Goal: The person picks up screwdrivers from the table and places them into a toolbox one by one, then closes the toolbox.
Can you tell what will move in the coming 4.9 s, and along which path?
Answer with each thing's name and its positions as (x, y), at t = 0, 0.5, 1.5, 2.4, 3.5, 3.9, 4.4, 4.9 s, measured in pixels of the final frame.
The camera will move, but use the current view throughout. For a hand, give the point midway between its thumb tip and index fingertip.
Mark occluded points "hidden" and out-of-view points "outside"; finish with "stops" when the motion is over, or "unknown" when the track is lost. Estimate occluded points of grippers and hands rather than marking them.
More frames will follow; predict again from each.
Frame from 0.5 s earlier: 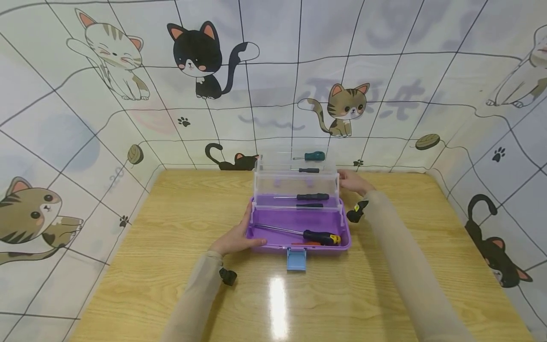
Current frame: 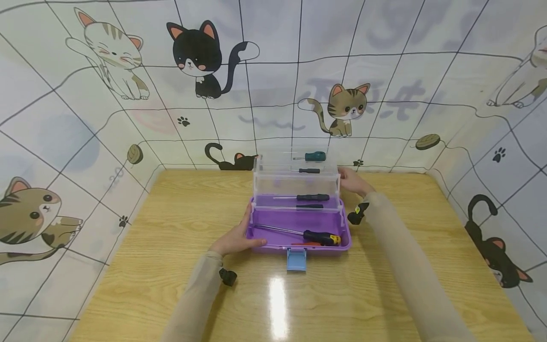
left hand: (261, 220) (260, 220) (261, 220) (244, 188) (253, 170) (251, 164) (251, 158) (252, 167)
right hand: (334, 174) (338, 170) (347, 160) (354, 160) (353, 151) (353, 152) (353, 159) (353, 171)

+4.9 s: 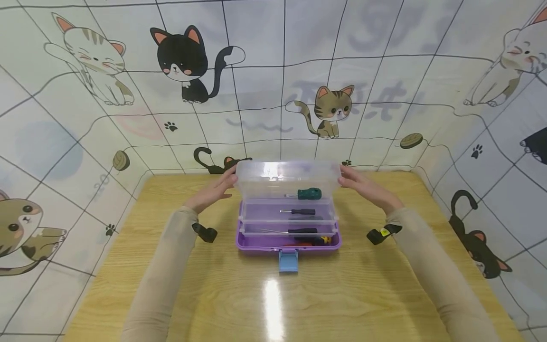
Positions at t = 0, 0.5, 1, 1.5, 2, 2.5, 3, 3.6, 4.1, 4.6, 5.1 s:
purple toolbox with clear lid: (288, 209) (288, 214) (288, 217) (288, 220) (290, 218) (293, 212) stops
left hand: (241, 170) (244, 186) (246, 206) (247, 219) (249, 216) (253, 210) (252, 199) stops
right hand: (341, 171) (338, 186) (339, 210) (338, 220) (339, 216) (341, 209) (348, 231) (325, 254) (307, 257) (306, 258) (306, 251)

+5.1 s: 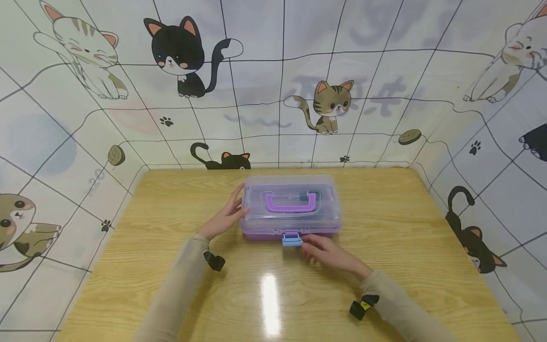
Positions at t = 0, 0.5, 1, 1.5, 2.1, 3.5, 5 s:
right hand: (304, 247) (303, 239) (301, 236) (299, 238) (299, 236) (296, 239) (294, 226)

